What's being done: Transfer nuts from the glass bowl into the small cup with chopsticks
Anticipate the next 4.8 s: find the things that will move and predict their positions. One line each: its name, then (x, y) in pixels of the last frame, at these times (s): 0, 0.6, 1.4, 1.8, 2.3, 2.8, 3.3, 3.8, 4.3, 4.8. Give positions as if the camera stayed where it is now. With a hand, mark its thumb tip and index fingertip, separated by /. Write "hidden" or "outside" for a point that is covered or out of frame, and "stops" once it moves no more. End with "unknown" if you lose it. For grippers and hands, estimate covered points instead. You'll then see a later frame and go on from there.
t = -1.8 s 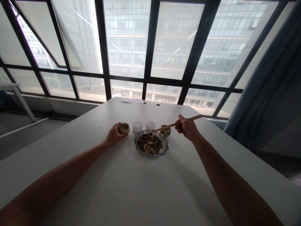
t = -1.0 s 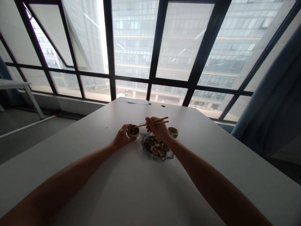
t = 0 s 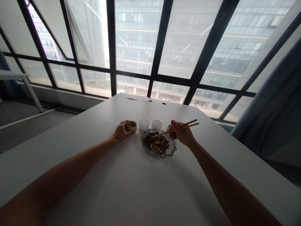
wooden chopsticks: (174, 130) (176, 128) (174, 130) (182, 127) (213, 120) (217, 121) (201, 123) (200, 123) (182, 127) (181, 129)
left hand: (134, 131)/(130, 120) (134, 131)/(130, 121) (134, 131)/(130, 121) (138, 127)/(133, 116) (175, 134)/(171, 122) (173, 138)/(175, 126) (173, 136)/(173, 126) (164, 128)/(166, 122) (140, 127)/(139, 120) (134, 129)/(127, 120)
right hand: (171, 120)/(170, 131) (172, 120)/(172, 130) (168, 122)/(169, 131) (180, 115)/(180, 125) (210, 109)/(204, 120) (212, 108)/(208, 121) (195, 116)/(194, 125) (197, 111)/(192, 123) (178, 118)/(177, 128) (176, 119)/(177, 130)

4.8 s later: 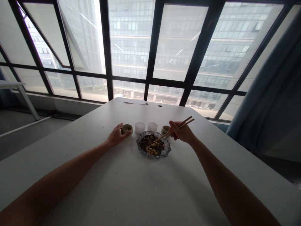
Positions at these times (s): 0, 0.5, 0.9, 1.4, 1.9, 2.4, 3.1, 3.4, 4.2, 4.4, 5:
wooden chopsticks: (174, 130) (179, 125) (178, 123) (149, 126) (165, 135) (165, 135) (162, 137) (163, 135) (179, 126) (194, 122) (201, 122)
left hand: (130, 132)/(123, 124) (131, 135)/(127, 126) (130, 138)/(128, 126) (132, 138)/(130, 126) (132, 135)/(129, 127) (132, 135)/(129, 127) (132, 135)/(129, 127) (132, 135)/(129, 127) (134, 131)/(129, 120) (154, 132)/(151, 120) (169, 139)/(169, 127)
right hand: (168, 121)/(170, 132) (180, 116)/(179, 123) (179, 111)/(174, 123) (145, 118)/(145, 126) (159, 127)/(162, 137) (156, 132)/(161, 139) (153, 135)/(161, 142) (156, 130)/(159, 139) (180, 115)/(176, 125) (190, 112)/(188, 121) (195, 111)/(194, 122)

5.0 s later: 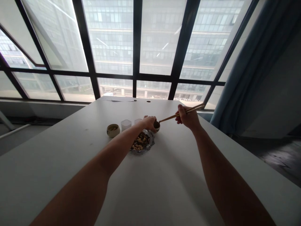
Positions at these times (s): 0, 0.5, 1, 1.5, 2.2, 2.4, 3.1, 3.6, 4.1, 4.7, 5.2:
wooden chopsticks: (182, 114) (176, 117) (171, 115) (158, 123) (159, 123) (160, 123) (161, 121) (164, 119) (164, 119) (143, 118) (161, 124)
translucent plastic cup: (126, 126) (126, 126) (126, 126) (126, 126) (126, 126) (126, 126) (126, 126) (126, 126) (128, 119) (128, 120) (127, 124)
left hand: (156, 133)/(156, 122) (155, 133)/(157, 122) (142, 127)/(144, 121) (118, 130)/(115, 122) (118, 130)/(115, 123) (119, 131)/(114, 123) (119, 135)/(114, 124) (123, 127)/(117, 118) (129, 125)/(130, 113) (131, 125)/(130, 112) (130, 126)/(127, 117)
right hand: (175, 104)/(176, 115) (169, 111)/(170, 119) (168, 105)/(166, 117) (152, 116)/(154, 125) (154, 115)/(156, 124) (156, 112)/(158, 122) (160, 110)/(159, 121) (165, 107)/(162, 118) (159, 113)/(158, 121) (138, 113)/(141, 119) (152, 118)/(156, 128)

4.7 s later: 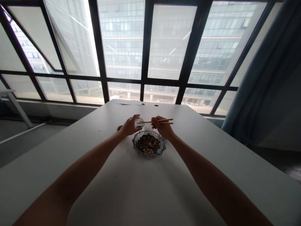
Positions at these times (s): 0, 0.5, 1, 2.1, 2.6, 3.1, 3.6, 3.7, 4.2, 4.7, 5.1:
wooden chopsticks: (156, 122) (174, 129) (173, 131) (161, 122) (165, 125) (167, 132) (160, 132) (160, 133) (162, 130) (165, 125) (170, 125)
left hand: (141, 128)/(141, 115) (141, 129)/(137, 120) (139, 130)/(136, 121) (140, 131)/(141, 119) (140, 131)/(139, 121) (140, 129)/(137, 123) (140, 129)/(137, 122) (141, 130)/(137, 122) (139, 129)/(138, 118) (141, 129)/(141, 117) (141, 129)/(139, 119)
right hand: (152, 117)/(153, 123) (166, 123)/(168, 133) (165, 126)/(166, 135) (157, 116)/(156, 124) (162, 116)/(160, 126) (158, 126)/(161, 136) (151, 129)/(155, 136) (150, 130)/(155, 137) (155, 125)/(157, 133) (160, 121)/(159, 125) (165, 117)/(164, 127)

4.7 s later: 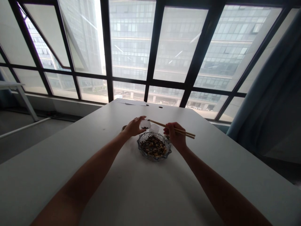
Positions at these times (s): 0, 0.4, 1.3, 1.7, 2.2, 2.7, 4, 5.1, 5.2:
wooden chopsticks: (172, 128) (177, 128) (172, 131) (174, 130) (185, 125) (201, 122) (202, 121) (175, 132) (172, 134)
left hand: (145, 130)/(147, 118) (145, 130)/(144, 120) (130, 140)/(129, 128) (127, 140)/(131, 128) (129, 139)/(129, 128) (166, 138)/(163, 125) (172, 142)/(168, 131) (143, 140)/(148, 136) (143, 140)/(148, 136)
right hand: (167, 123)/(165, 128) (173, 120)/(170, 129) (164, 127)/(167, 135) (168, 123)/(169, 131) (178, 118)/(178, 126) (193, 112)/(193, 123) (195, 111)/(193, 124) (168, 125)/(170, 134) (164, 128)/(167, 137)

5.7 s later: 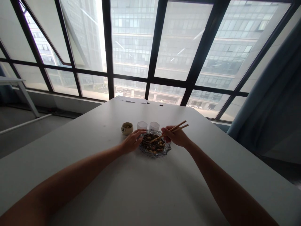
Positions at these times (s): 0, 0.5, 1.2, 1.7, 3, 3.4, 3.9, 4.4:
wooden chopsticks: (169, 133) (172, 130) (191, 123) (189, 122) (179, 129) (182, 128) (180, 128) (179, 130)
translucent plastic cup: (154, 126) (154, 126) (156, 125) (159, 123) (157, 126) stops
left hand: (142, 137)/(148, 133) (143, 135)/(147, 130) (157, 129)/(155, 118) (158, 127)/(161, 114) (158, 129)/(156, 120) stops
right hand: (161, 128)/(163, 135) (167, 120)/(168, 131) (189, 113)/(184, 122) (187, 114)/(181, 121) (170, 123)/(175, 135) (173, 122)/(176, 132) (172, 121)/(175, 133) (169, 126)/(174, 136)

